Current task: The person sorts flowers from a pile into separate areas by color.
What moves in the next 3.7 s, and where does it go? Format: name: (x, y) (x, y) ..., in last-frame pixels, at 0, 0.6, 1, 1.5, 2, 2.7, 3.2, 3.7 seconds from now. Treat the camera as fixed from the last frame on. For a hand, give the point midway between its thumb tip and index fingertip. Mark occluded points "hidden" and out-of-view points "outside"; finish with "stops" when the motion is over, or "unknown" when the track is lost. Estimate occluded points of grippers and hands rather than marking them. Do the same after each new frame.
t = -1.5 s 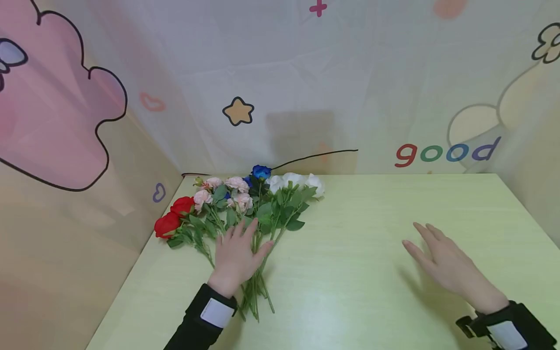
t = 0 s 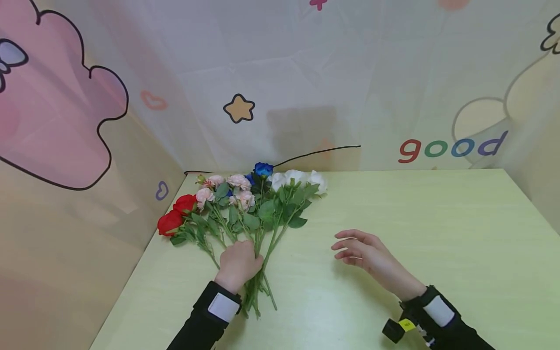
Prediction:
two-tone blue rose: (262, 205) (261, 204) (263, 192) (297, 182) (343, 181) (356, 186) (359, 184) (359, 196)
left hand: (261, 254) (264, 246) (270, 239) (304, 233) (344, 235) (354, 245) (352, 245) (327, 217)
right hand: (338, 234) (339, 236) (338, 235) (344, 220) (350, 211) (350, 214) (352, 216) (357, 223)

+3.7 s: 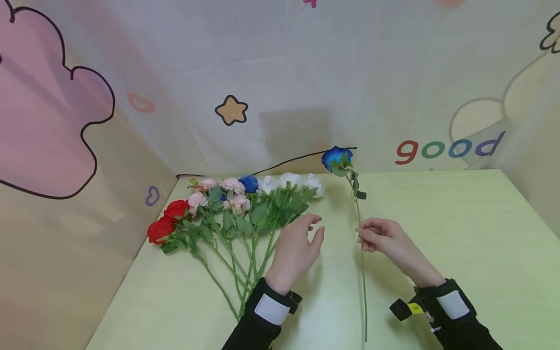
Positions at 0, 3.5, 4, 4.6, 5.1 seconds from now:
two-tone blue rose: (357, 199) (486, 218) stops
left hand: (325, 222) (359, 229) (331, 227) (294, 234) (272, 242)
right hand: (355, 228) (475, 223) (403, 212) (346, 213) (314, 228)

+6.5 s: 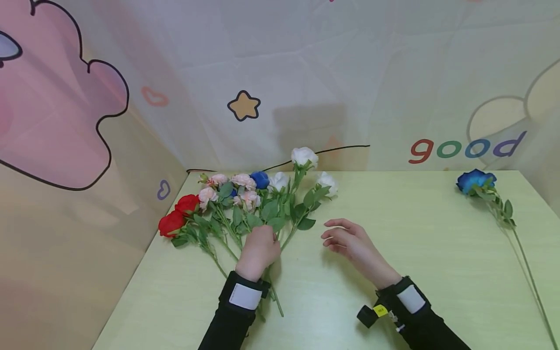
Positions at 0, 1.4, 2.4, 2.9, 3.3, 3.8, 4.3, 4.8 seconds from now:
large white rose: (290, 196) (357, 193) (366, 198) (390, 202) (412, 208) (425, 216) (424, 221) (424, 223)
left hand: (276, 239) (355, 235) (361, 236) (367, 222) (377, 224) (376, 231) (382, 236) (382, 236)
right hand: (327, 224) (356, 211) (363, 214) (385, 218) (407, 222) (422, 229) (425, 235) (424, 236)

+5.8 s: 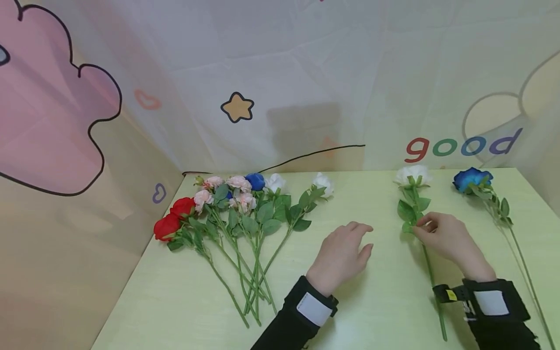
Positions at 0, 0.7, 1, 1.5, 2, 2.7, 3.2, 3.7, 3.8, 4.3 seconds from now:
smaller white rose: (296, 219) (296, 219) (296, 219) (296, 219) (296, 219) (296, 219) (314, 228) (317, 226) stops
left hand: (369, 233) (332, 234) (307, 239) (279, 257) (269, 264) (269, 267) (278, 272) (267, 279) (264, 280) (274, 272)
right hand: (409, 225) (361, 210) (338, 215) (314, 230) (310, 235) (304, 241) (296, 250) (301, 249) (303, 247) (311, 239)

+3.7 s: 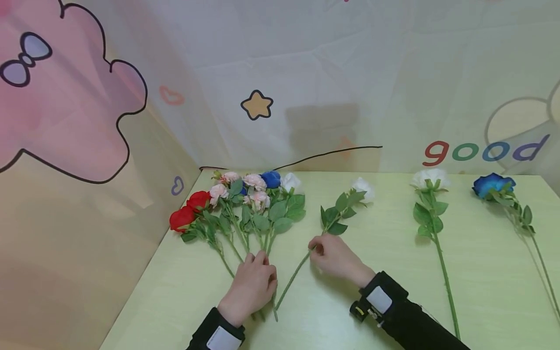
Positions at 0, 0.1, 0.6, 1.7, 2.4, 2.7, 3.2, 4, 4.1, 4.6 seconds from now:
smaller white rose: (330, 226) (329, 225) (330, 222) (354, 220) (375, 212) (403, 214) (433, 214) (430, 221) stops
left hand: (279, 275) (276, 275) (286, 268) (329, 244) (337, 243) (351, 240) (372, 239) stops
right hand: (313, 247) (316, 245) (324, 238) (351, 227) (370, 229) (398, 230) (433, 230) (439, 235) (437, 235) (437, 243)

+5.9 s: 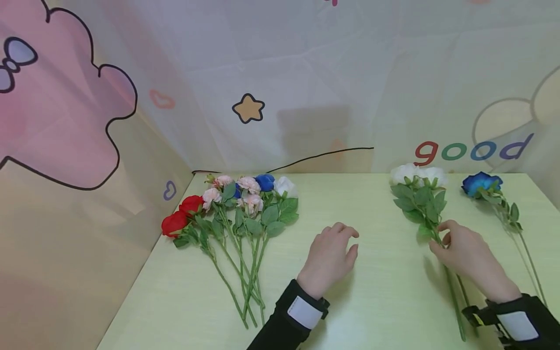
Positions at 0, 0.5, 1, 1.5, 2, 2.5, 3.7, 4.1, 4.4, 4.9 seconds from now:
solid blue rose: (263, 222) (263, 222) (263, 222) (263, 222) (263, 222) (263, 222) (263, 222) (262, 220) (261, 214) (275, 207)
left hand: (355, 237) (336, 235) (316, 236) (286, 243) (260, 255) (258, 263) (260, 263) (262, 259) (263, 255) (278, 248)
right hand: (425, 233) (381, 224) (354, 226) (333, 229) (309, 234) (295, 240) (294, 245) (295, 244) (299, 243) (317, 235)

